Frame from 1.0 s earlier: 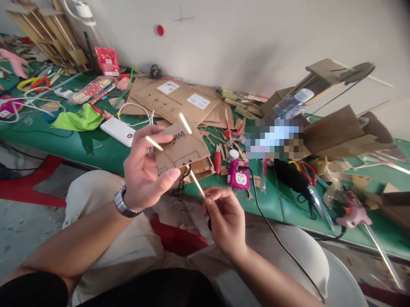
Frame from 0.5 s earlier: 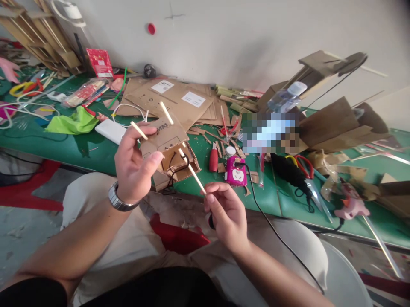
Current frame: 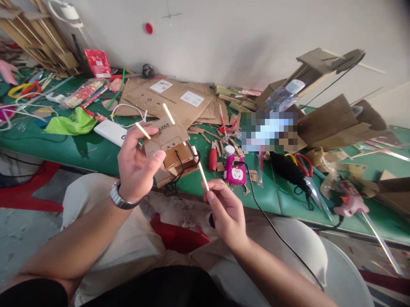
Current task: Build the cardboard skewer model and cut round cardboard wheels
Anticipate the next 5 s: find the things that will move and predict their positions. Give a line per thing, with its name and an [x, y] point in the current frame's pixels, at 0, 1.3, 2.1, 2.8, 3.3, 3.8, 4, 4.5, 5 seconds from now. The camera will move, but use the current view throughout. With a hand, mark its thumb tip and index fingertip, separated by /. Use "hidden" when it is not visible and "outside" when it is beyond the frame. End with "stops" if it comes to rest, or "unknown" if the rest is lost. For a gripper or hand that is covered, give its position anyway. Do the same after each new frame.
small cardboard box model with skewers: [170, 152] [178, 145] stops
loose wooden stick: [203, 175] [190, 187] [198, 198] [201, 201] [196, 198] hidden hidden hidden [198, 180]
thin black string: [181, 173] [184, 177] [196, 201] [191, 174] [191, 194] [188, 171] [186, 174] [187, 180] [188, 186]
left hand: [165, 155]/[158, 133] [179, 181]/[193, 167] [195, 197]/[213, 192] [195, 198]/[207, 202] [185, 193]/[207, 194] [200, 211]/[189, 222] [212, 230]/[197, 228] [205, 217]/[214, 195] [186, 167]/[175, 129]
right hand: [209, 190]/[203, 188] [199, 196]/[190, 203] [200, 199]/[207, 215] [196, 198]/[208, 218] [194, 200]/[200, 214] [190, 203]/[191, 217] [192, 208]/[201, 219] [198, 195]/[191, 200] [201, 183]/[200, 190]

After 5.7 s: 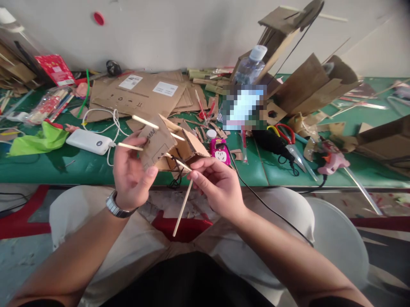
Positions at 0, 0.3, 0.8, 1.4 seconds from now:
small cardboard box model with skewers: [168, 145] [177, 151] [178, 150] [179, 144]
thin black string: [177, 174] [185, 184] [188, 182] [195, 183]
left hand: [159, 170]/[148, 140] [171, 181]/[159, 152] [177, 180]/[166, 163] [180, 185]/[162, 174]
right hand: [189, 172]/[192, 170] [192, 170]/[192, 170] [193, 166]/[186, 163] [200, 158]/[186, 161]

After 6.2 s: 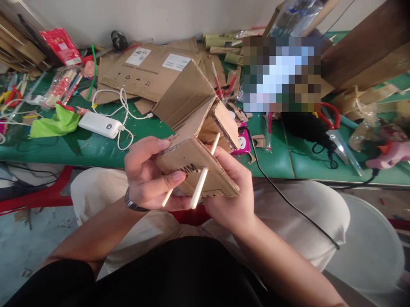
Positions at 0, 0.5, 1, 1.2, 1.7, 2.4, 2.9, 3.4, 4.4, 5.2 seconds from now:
small cardboard box model with skewers: [195, 145] [195, 146] [192, 147] [194, 147] [194, 147] [191, 145] [182, 146] [181, 140] [178, 141] [161, 128]
thin black string: hidden hidden hidden hidden hidden hidden hidden [181, 178] [194, 163] [164, 146]
left hand: [196, 178]/[174, 155] [197, 208]/[173, 168] [197, 194]/[175, 159] [197, 188]/[180, 157] [195, 186]/[182, 154] [192, 175]/[183, 147] [193, 172]/[171, 138] [200, 174]/[186, 154] [192, 169]/[168, 136] [123, 136]/[117, 107]
right hand: [197, 167]/[187, 166] [204, 175]/[191, 173] [198, 172]/[187, 169] [198, 168]/[193, 171] [198, 166]/[193, 173] [193, 155]/[198, 164] [215, 159]/[215, 151] [197, 159]/[193, 156] [301, 155]/[285, 158] [245, 99]/[244, 90]

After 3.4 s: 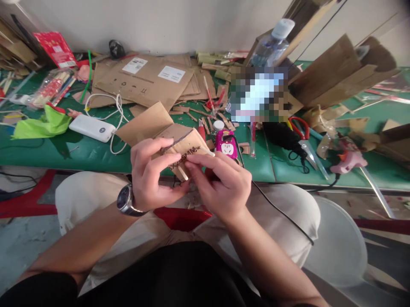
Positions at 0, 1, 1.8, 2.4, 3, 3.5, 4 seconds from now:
small cardboard box model with skewers: [176, 145] [173, 145] [158, 134] [155, 130] [166, 142] [152, 133] [178, 153]
thin black string: [175, 180] [187, 166] [160, 149] hidden hidden [158, 156] [174, 176]
left hand: [192, 176]/[180, 157] [185, 172]/[164, 140] [122, 139]/[118, 112] [138, 162]/[131, 122] [163, 180]/[144, 135] [87, 120]/[112, 99] [133, 124]/[156, 119]
right hand: [190, 162]/[187, 159] [271, 159]/[261, 161] [232, 111]/[231, 103] [158, 162]/[150, 151] [166, 177]/[158, 166] [258, 128]/[255, 130] [279, 128]/[274, 125]

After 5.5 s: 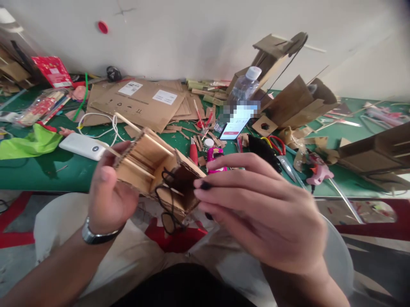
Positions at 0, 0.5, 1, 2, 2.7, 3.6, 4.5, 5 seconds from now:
small cardboard box model with skewers: [159, 175] [125, 143] [152, 147] stops
thin black string: [169, 205] [212, 190] [243, 179] [178, 174] [182, 176] [186, 176] [196, 190] [179, 191]
scissors with red and yellow handles: [281, 156] [281, 156] [281, 156] [281, 156] [281, 156] [281, 156] [284, 135] [393, 117]
left hand: [101, 162]/[127, 145] [107, 155]/[89, 122] [157, 157]/[138, 130] [179, 186]/[184, 183] [182, 190]/[185, 183] [170, 182]/[168, 189] [169, 191]/[164, 198] [161, 188]/[153, 195]

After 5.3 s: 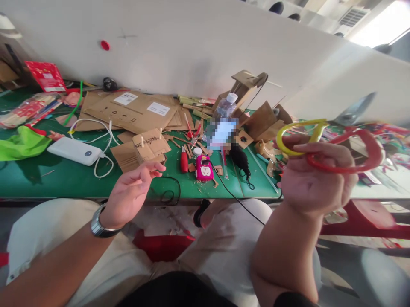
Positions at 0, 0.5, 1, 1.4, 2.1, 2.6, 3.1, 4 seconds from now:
thin black string: [172, 189] [171, 186] [173, 185] [172, 184] [165, 173] [161, 180] [159, 180] [165, 176]
scissors with red and yellow handles: [330, 141] [270, 148] [212, 172] [207, 176] [187, 207] [186, 207] stops
left hand: [152, 182]/[144, 194] [159, 177]/[154, 190] [163, 179]/[165, 179] [167, 176]/[160, 180] [163, 176]/[161, 178] [165, 180]/[161, 182] [166, 182]/[163, 178] [163, 178]/[160, 183]
right hand: [319, 156]/[298, 154] [227, 171]/[228, 170] [205, 189]/[197, 190] [194, 187]/[201, 166] [181, 208]/[177, 208] [179, 206]/[175, 207] [178, 204]/[175, 207] [175, 204]/[174, 208]

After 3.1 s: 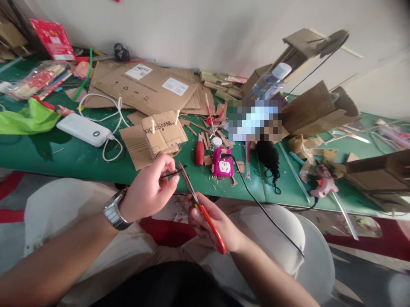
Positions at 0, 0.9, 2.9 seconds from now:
thin black string: [170, 174] [177, 170] [181, 185]
left hand: [178, 178]/[174, 173] [175, 173]/[171, 178] [156, 175]/[144, 174]

